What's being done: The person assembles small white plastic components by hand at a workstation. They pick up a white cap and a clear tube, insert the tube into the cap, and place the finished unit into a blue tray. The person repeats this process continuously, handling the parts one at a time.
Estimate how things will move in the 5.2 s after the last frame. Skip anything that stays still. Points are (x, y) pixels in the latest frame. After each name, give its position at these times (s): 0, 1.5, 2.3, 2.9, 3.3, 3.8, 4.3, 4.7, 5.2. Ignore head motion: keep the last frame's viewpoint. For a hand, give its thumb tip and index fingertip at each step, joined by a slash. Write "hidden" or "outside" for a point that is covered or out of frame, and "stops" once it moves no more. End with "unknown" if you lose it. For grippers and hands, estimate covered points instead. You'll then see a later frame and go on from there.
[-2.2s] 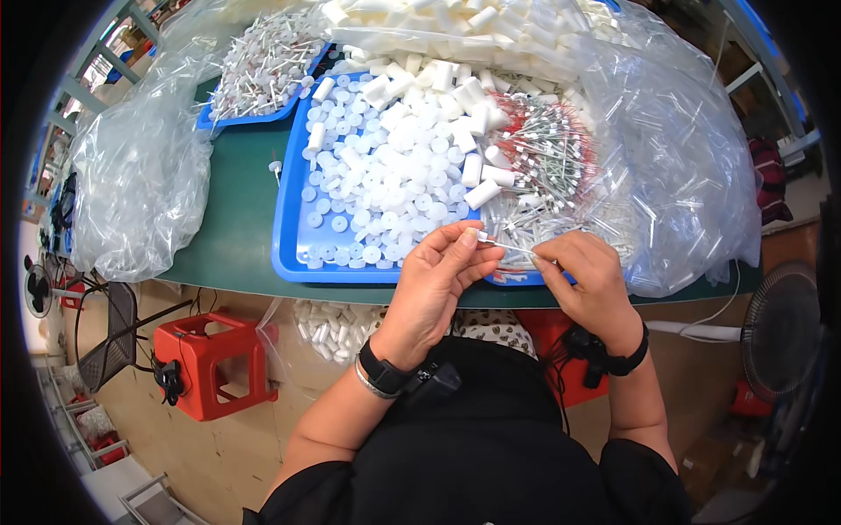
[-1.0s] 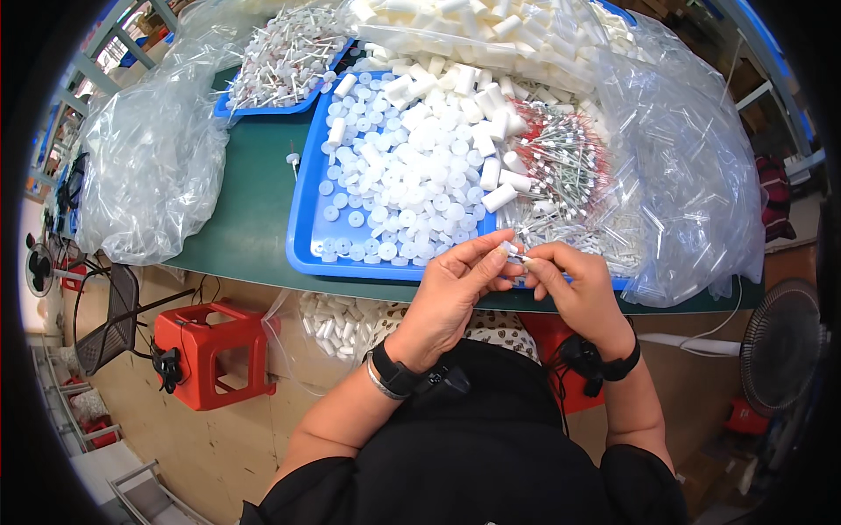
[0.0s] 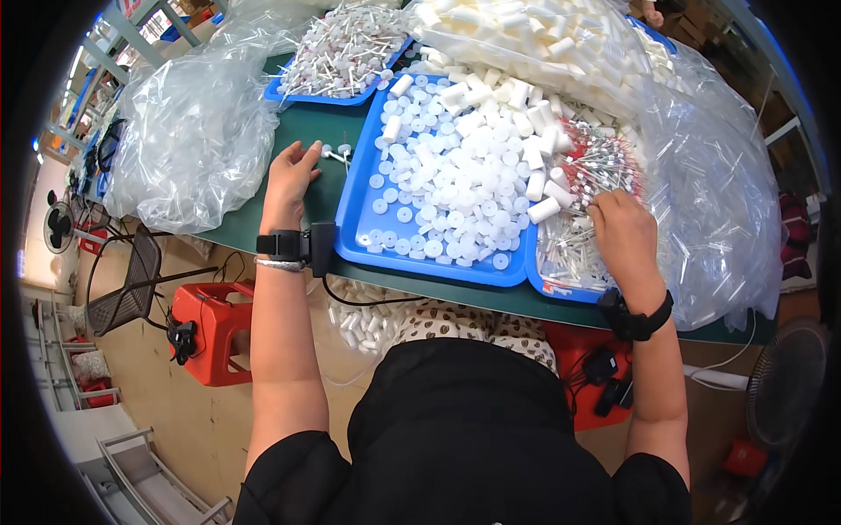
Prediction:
white round plastic cap: hidden (518, 244) (525, 245) (532, 251) (542, 259) (552, 263) (557, 267) (514, 240) (512, 238)
thin pin with white collar and red tip: hidden (560, 243) (560, 266) (564, 256) (555, 264) (557, 269) (560, 273) (536, 257) (532, 256)
left hand: (316, 140)/(301, 144) (505, 237)/(524, 236) (510, 239)/(526, 234) (517, 246)/(531, 240) (529, 255)/(544, 253) (540, 263)/(553, 258) (541, 264)/(555, 263) (504, 236)/(518, 237) (497, 230)/(516, 228)
right hand: (596, 209)/(603, 208) (570, 259)/(572, 250) (572, 270)/(577, 266) (575, 270)/(581, 267) (562, 273)/(567, 268) (562, 266)/(554, 286) (560, 283)/(558, 280) (608, 264)/(605, 251) (613, 270)/(611, 265)

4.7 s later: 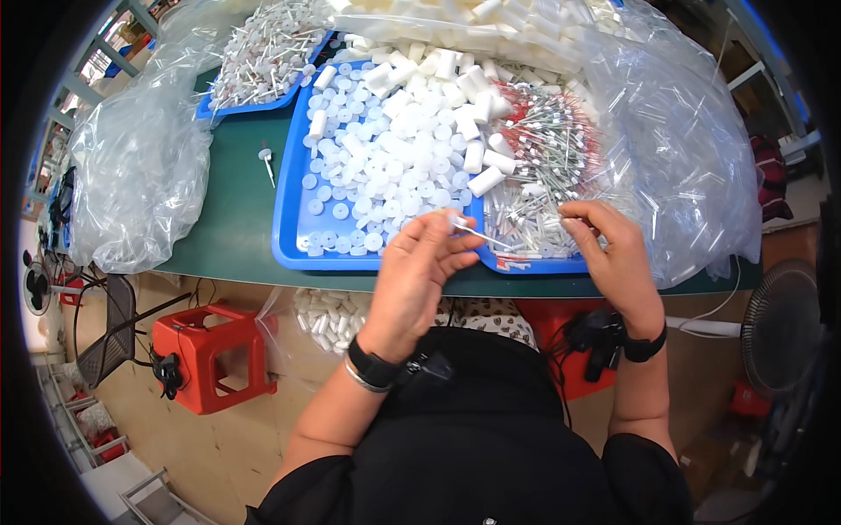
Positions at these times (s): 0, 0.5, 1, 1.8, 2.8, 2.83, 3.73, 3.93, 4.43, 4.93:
white round plastic cap: (453, 220) (451, 218) (460, 220) (479, 224) (469, 224) (468, 223) (263, 137) stops
thin pin with white collar and red tip: (481, 235) (476, 235) (489, 230) (509, 233) (483, 238) (483, 237) (276, 123) stops
white round plastic cap: hidden hidden hidden hidden hidden hidden hidden hidden (416, 194) (470, 220)
left hand: (444, 217)/(463, 215) (436, 212)/(459, 206) (453, 213)/(469, 208) (468, 218)/(483, 211) (465, 227)/(476, 207) (466, 228)/(477, 209) (327, 162)/(315, 140) (390, 191)/(387, 171) (417, 194)/(411, 191) (459, 214)/(472, 207)
right hand: (567, 230)/(562, 217) (575, 235)/(572, 230) (565, 232)/(569, 229) (552, 249)/(558, 243) (489, 253)/(486, 248) (488, 253)/(484, 247) (540, 193)/(541, 187) (539, 192)/(538, 184) (537, 204)/(540, 195) (532, 206)/(535, 199)

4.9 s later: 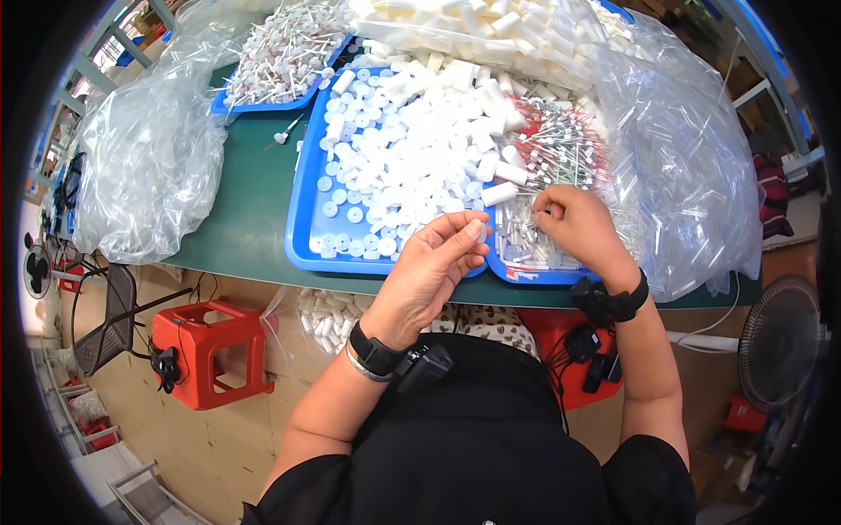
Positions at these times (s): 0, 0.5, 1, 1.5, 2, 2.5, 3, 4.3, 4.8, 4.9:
white round plastic cap: (482, 230) (488, 234) (487, 241) (501, 247) (507, 247) (487, 230) (496, 229) (265, 158) (282, 161) (282, 161)
thin pin with white collar and red tip: (544, 213) (516, 236) (515, 243) (516, 248) (516, 249) (510, 241) (524, 240) (275, 148) (285, 146) (285, 146)
left hand: (472, 224)/(484, 218) (479, 229)/(498, 220) (480, 233)/(499, 223) (496, 243)/(510, 233) (499, 243)/(512, 235) (469, 224)/(482, 218) (483, 226)/(494, 218) (258, 151)/(255, 152) (456, 242)/(463, 217) (455, 240)/(464, 218)
right hand: (540, 219)/(543, 212) (532, 252)/(524, 235) (536, 248)/(534, 235) (531, 254)/(532, 245) (527, 256)/(528, 244) (577, 257)/(577, 256) (565, 257)/(571, 251) (553, 240)/(546, 228) stops

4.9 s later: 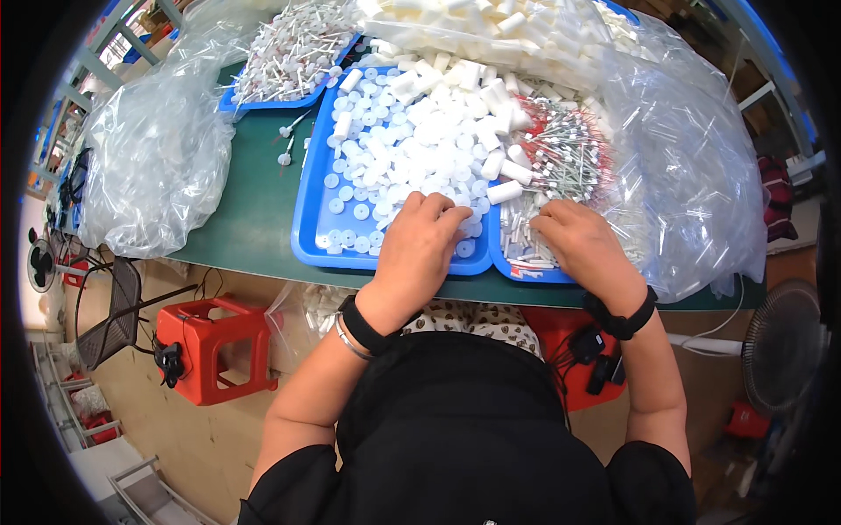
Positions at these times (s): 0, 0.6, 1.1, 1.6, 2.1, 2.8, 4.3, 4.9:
white round plastic cap: hidden (460, 218) (489, 231) (488, 231) (489, 231) (509, 241) (494, 228) (487, 227)
thin pin with white collar and red tip: hidden hidden (544, 199) (522, 248) (525, 242) (515, 245) (523, 238) (517, 238)
left hand: (459, 238)/(468, 215) (455, 216)/(456, 208) (481, 226)/(495, 216) (474, 225)/(497, 219) (474, 225)/(497, 219) (496, 246)/(518, 239) (483, 226)/(497, 217) (479, 226)/(492, 218)
right hand: (551, 235)/(549, 232) (553, 221)/(554, 215) (549, 204)/(547, 200) (534, 256)/(542, 249) (540, 251)/(545, 245) (521, 260)/(534, 267) (560, 254)/(565, 247) (555, 258)/(560, 251)

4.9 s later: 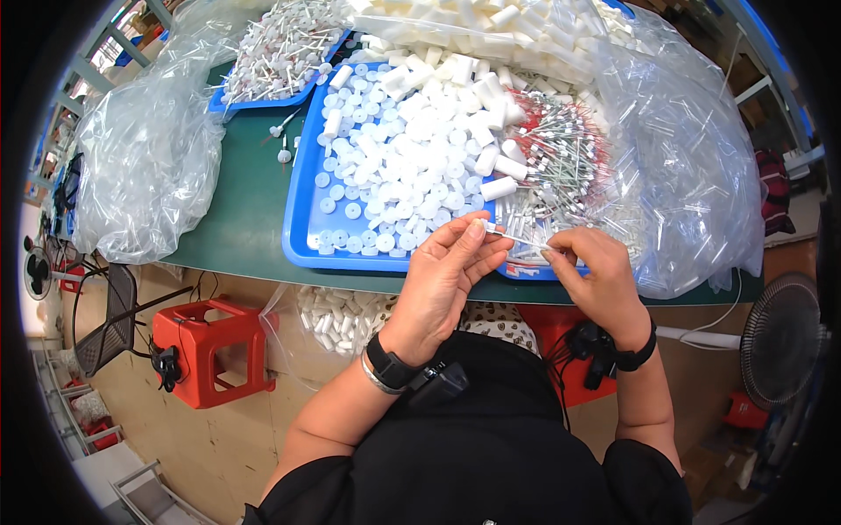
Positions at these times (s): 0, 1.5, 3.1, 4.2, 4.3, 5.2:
white round plastic cap: (482, 226) (240, 152) stops
thin pin with white collar and red tip: (514, 238) (250, 154) stops
left hand: (474, 224)/(488, 215) (448, 235)/(454, 207) (486, 243)/(503, 227) (494, 252)/(508, 246) stops
right hand: (552, 255)/(557, 249) (546, 227)/(541, 224) (532, 257)/(534, 251) (515, 257)/(512, 262) stops

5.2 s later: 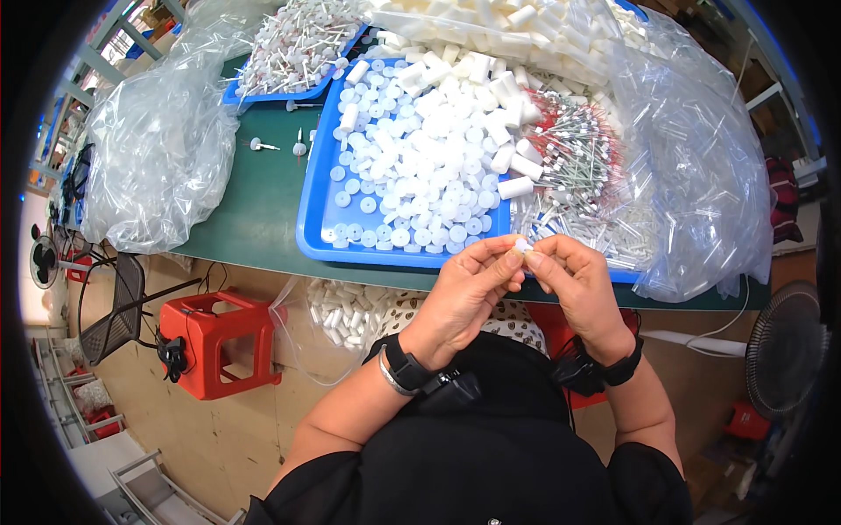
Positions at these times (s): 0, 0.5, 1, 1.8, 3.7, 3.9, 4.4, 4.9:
white round plastic cap: (522, 245) (493, 229) (501, 231) (497, 217) hidden hidden hidden hidden
thin pin with white collar and red tip: (527, 251) (516, 246) (524, 251) (524, 232) hidden hidden hidden hidden
white round plastic cap: hidden hidden hidden hidden (485, 226) (497, 237) stops
thin pin with white collar and red tip: hidden hidden hidden hidden (541, 229) (536, 246) (536, 241) (539, 239)
left hand: (511, 251)/(521, 240) (486, 231)/(500, 224) (492, 231)/(504, 217) (492, 223)/(501, 205) (476, 219)/(492, 210) (483, 226)/(507, 223) (481, 227)/(500, 217) (488, 232)/(502, 222)
right hand: (531, 255)/(524, 262) (588, 234)/(585, 229) (559, 246)/(565, 246) (558, 250)/(559, 242) (555, 231)/(560, 221) (541, 251)/(549, 245) (550, 248)/(555, 241) (555, 248)/(559, 239)

